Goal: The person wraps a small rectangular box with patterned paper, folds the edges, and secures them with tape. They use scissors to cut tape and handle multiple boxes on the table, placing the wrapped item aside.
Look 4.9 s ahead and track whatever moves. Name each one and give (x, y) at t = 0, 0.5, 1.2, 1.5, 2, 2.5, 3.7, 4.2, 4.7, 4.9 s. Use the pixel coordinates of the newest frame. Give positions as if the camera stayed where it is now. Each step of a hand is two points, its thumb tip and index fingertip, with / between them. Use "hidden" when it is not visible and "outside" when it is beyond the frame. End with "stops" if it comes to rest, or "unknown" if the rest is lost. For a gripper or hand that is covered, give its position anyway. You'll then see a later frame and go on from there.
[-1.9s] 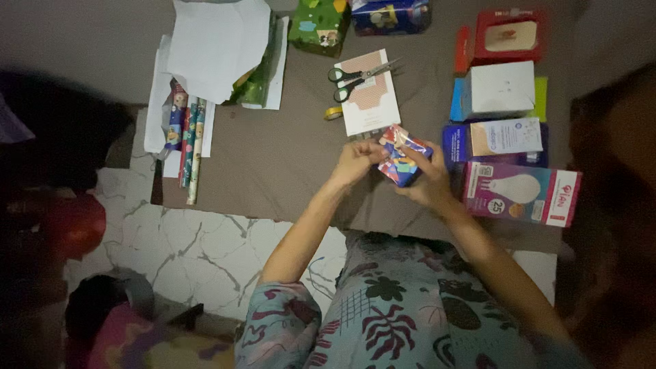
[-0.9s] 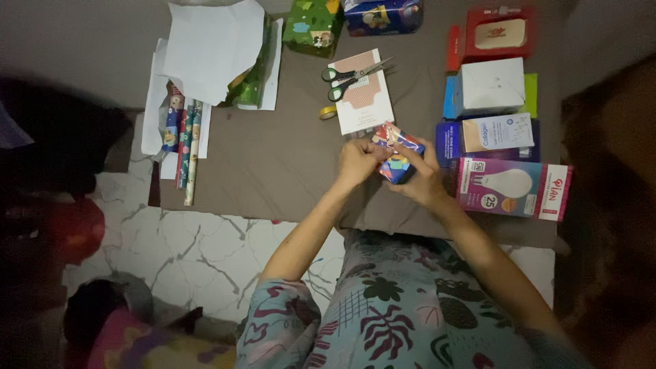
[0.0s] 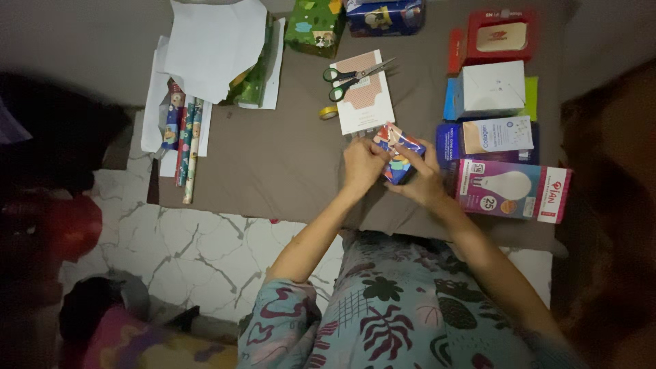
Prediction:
blue patterned gift box: (400, 155) (395, 158) (394, 158) (378, 159) (380, 150) (386, 165) (219, 54) (194, 42) outside outside
left hand: (390, 153)/(380, 157) (380, 153)/(364, 148) (366, 155)/(358, 123) (364, 182)/(362, 114) (369, 172)/(365, 119) (376, 192)/(372, 132) (292, 97)/(259, 55) (292, 123)/(304, 98) (267, 69)/(262, 44) (281, 41)/(276, 29)
right hand: (390, 185)/(398, 146) (390, 186)/(397, 146) (401, 166)/(419, 116) (405, 149)/(422, 88) (427, 106)/(428, 84) (420, 134)/(436, 86) (331, 107)/(345, 91) (302, 105)/(324, 38) (299, 74)/outside (315, 53)/outside

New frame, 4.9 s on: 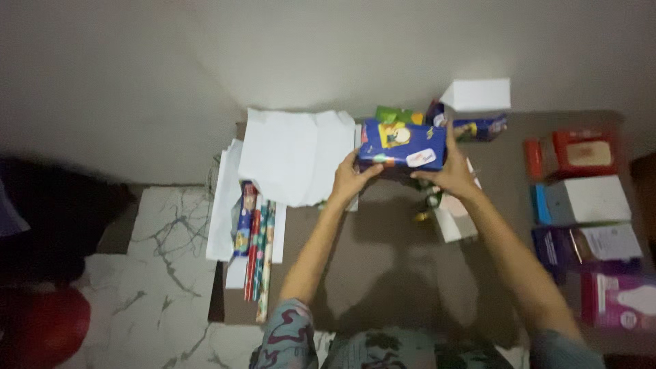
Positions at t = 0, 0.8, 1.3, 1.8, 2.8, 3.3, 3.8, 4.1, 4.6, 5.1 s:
blue patterned gift box: (402, 147) (404, 108) (396, 106) stops
white paper-wrapped box: (478, 97) (478, 97) (478, 97) (478, 97) (479, 85) (469, 90) (478, 94) (485, 97) (509, 117) (586, 183)
left hand: (382, 166)/(365, 147) (381, 116)/(375, 119) (377, 118)/(354, 115) (384, 127)/(359, 113) (461, 83)/(455, 85) (463, 92)/(450, 94) (472, 89)/(460, 66) (476, 95)/(465, 74) (482, 119)/(479, 89) (409, 224)/(408, 223)
right hand: (413, 178)/(451, 123) (422, 129)/(425, 108) (449, 127)/(497, 100) (448, 110)/(502, 87) (464, 103)/(514, 71) (461, 110)/(502, 75) (481, 110)/(510, 77) (492, 101)/(522, 76) (525, 125)/(553, 102) (607, 203)/(630, 188)

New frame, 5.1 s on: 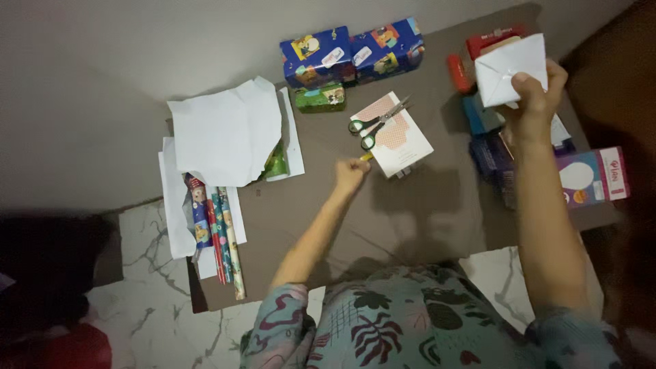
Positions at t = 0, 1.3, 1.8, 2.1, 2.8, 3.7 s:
white paper-wrapped box: (510, 71) (492, 92) (482, 86) (474, 88) (461, 98) (456, 97)
left hand: (369, 165)/(368, 164) (396, 176)/(397, 172) (392, 169)/(390, 168) (393, 138)/(392, 139) (467, 102)/(475, 87) (455, 106)/(465, 91)
right hand: (518, 82)/(540, 61) (507, 100)/(525, 76) (499, 92)/(513, 69) (489, 94)/(507, 67) (468, 108)/(472, 75) (462, 104)/(470, 73)

